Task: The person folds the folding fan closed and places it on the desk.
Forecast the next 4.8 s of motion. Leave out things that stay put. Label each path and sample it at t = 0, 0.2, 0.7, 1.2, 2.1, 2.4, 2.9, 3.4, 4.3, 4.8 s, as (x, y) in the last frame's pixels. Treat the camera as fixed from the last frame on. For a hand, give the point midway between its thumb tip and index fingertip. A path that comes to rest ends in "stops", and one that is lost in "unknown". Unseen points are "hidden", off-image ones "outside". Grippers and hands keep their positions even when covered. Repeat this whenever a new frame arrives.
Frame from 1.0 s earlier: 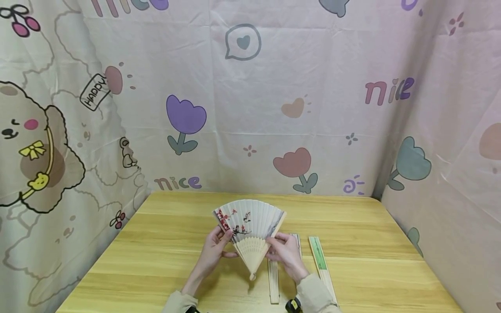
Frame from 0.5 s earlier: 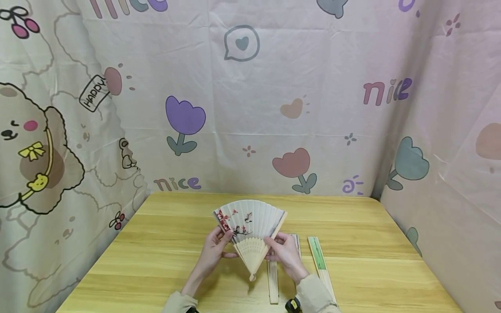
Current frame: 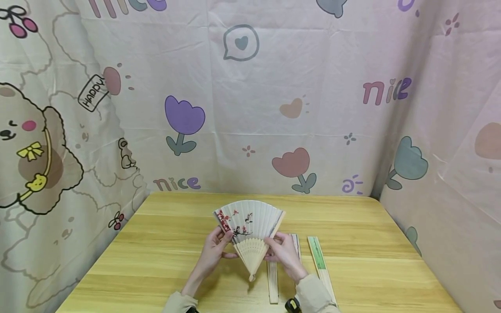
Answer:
white folding fan with red blossoms: (250, 237) (249, 237) (246, 233) (245, 231) (244, 237) (244, 237) (243, 239) (243, 240) (242, 244) (241, 244)
right hand: (259, 241) (256, 242) (248, 257) (244, 263) (245, 270) (244, 271) (246, 274) (246, 275) (247, 281) (247, 282)

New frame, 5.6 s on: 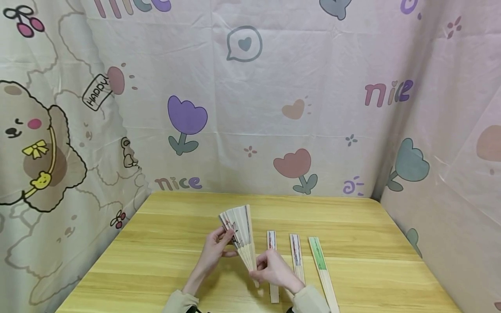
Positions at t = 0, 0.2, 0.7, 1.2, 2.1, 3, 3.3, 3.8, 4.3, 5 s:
right hand: (251, 280) (249, 279) (245, 267) (244, 262) (244, 266) (243, 271) (243, 272) stops

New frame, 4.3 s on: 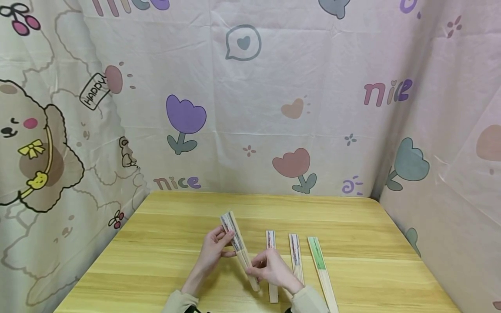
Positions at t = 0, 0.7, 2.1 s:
white folding fan with red blossoms: (240, 250) (239, 251) (247, 259)
left hand: (229, 233) (229, 235) (241, 244)
right hand: (241, 278) (241, 276) (251, 267)

